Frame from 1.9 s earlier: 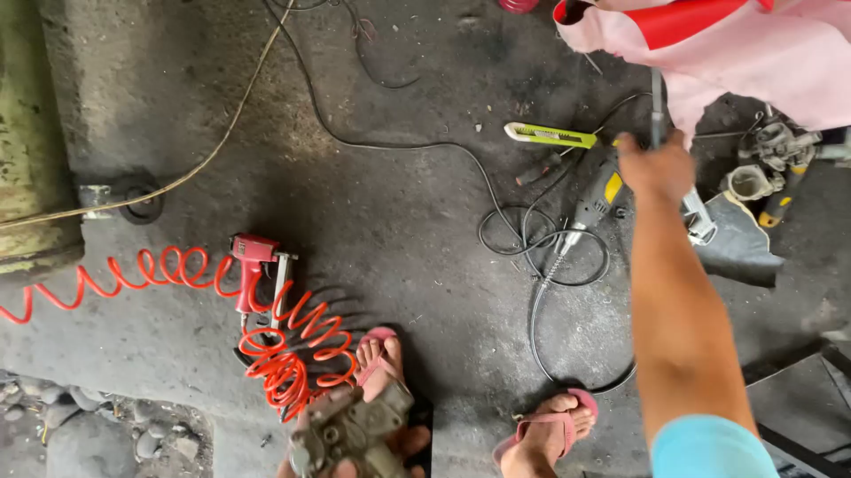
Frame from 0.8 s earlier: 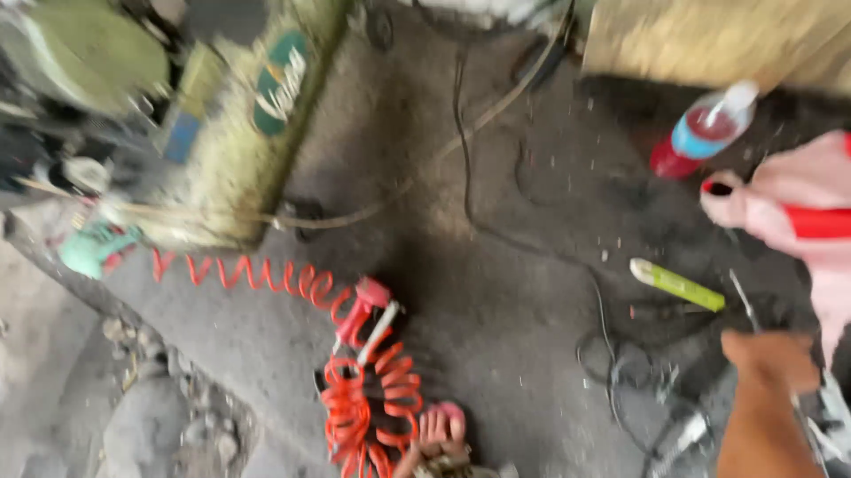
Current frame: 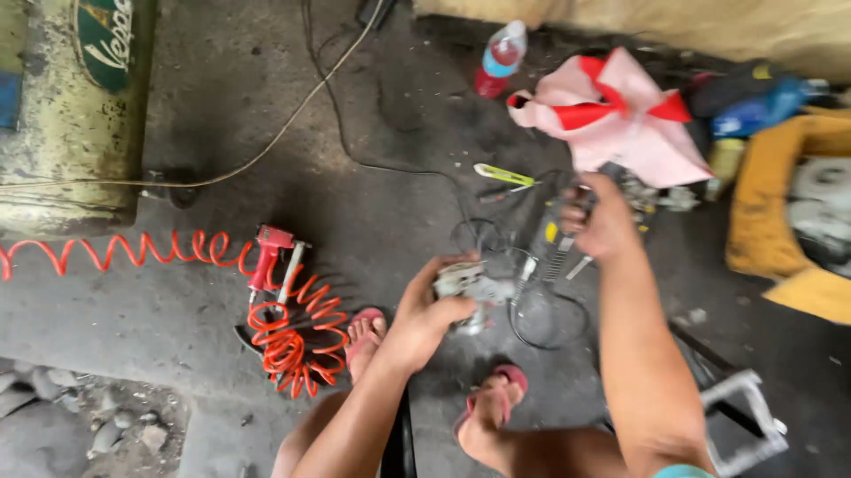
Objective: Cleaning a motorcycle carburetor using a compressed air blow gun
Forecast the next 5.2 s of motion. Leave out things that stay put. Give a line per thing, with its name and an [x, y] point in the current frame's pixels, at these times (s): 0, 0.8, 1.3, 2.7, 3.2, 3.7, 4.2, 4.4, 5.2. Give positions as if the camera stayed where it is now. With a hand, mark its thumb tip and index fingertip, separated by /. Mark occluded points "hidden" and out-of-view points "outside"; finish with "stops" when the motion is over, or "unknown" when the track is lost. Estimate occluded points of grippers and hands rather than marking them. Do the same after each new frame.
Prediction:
silver metal carburetor: [468, 289] [554, 429] [462, 280] [425, 248] [435, 263] [459, 327] [470, 256] [476, 264] [462, 266]
black flex-shaft rotary handpiece: [578, 210] [610, 318] [616, 350] [475, 359] [493, 375] [515, 424] [531, 377] [533, 384] [510, 383]
left hand: [475, 305]/[475, 260] [538, 433]/[582, 398] [433, 261]/[466, 262] [391, 231]/[427, 236] [402, 243]/[434, 244] [435, 309]/[458, 312] [452, 247]/[468, 247] [459, 251]/[473, 252] [445, 253]/[465, 252]
right hand: [579, 177]/[577, 185] [572, 306]/[618, 272] [603, 330]/[615, 304] [452, 329]/[464, 317] [468, 345]/[477, 325] [491, 393]/[499, 371] [506, 338]/[510, 326] [509, 342]/[512, 331] [488, 345]/[495, 332]

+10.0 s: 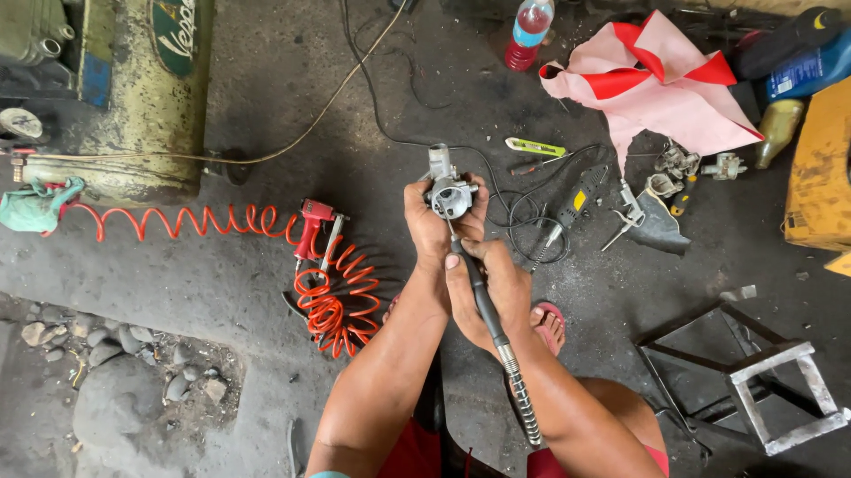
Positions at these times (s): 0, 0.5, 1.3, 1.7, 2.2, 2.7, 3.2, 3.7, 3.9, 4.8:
black flex-shaft rotary handpiece: [480, 293] [484, 291] [495, 283] [488, 286] stops

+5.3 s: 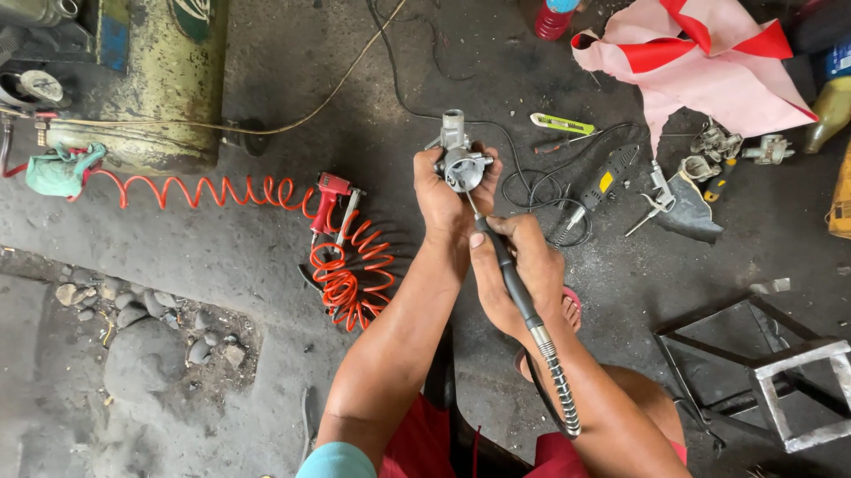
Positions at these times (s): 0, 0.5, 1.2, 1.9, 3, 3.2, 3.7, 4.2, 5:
black flex-shaft rotary handpiece: [508, 272] [507, 272] [482, 281] [483, 284] [481, 286] [481, 287] [481, 288] [475, 293] [476, 293]
left hand: [442, 144]/[466, 143] [441, 143]/[464, 141] [434, 144]/[445, 141] stops
right hand: [483, 234]/[491, 228] [483, 233]/[491, 223] [461, 244]/[469, 234] [460, 250]/[468, 238] [460, 247]/[468, 236] [459, 248]/[468, 237] [459, 249]/[468, 235] stops

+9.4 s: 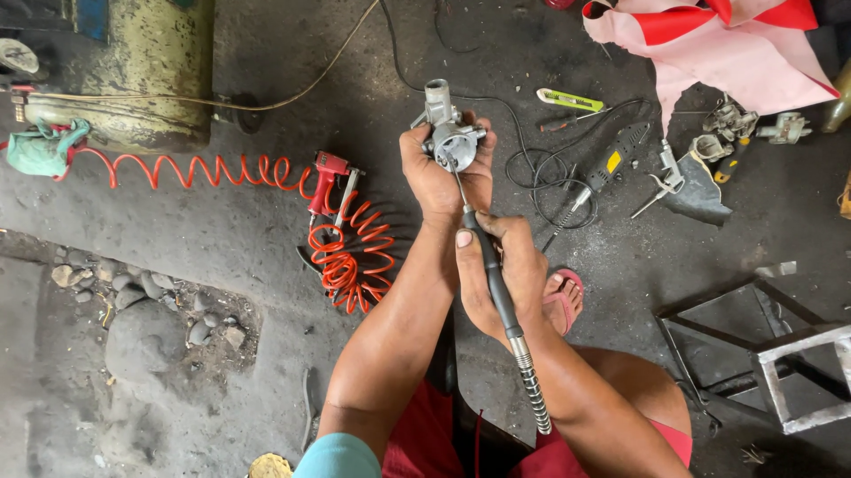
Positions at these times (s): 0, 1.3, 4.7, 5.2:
silver metal carburetor: [449, 133] [452, 136] [496, 168] [497, 179]
black flex-shaft rotary handpiece: [493, 275] [491, 276] [510, 203] [512, 215]
left hand: [430, 121]/[453, 114] [430, 123]/[460, 110] [476, 141]/[519, 154] [467, 153]/[502, 157]

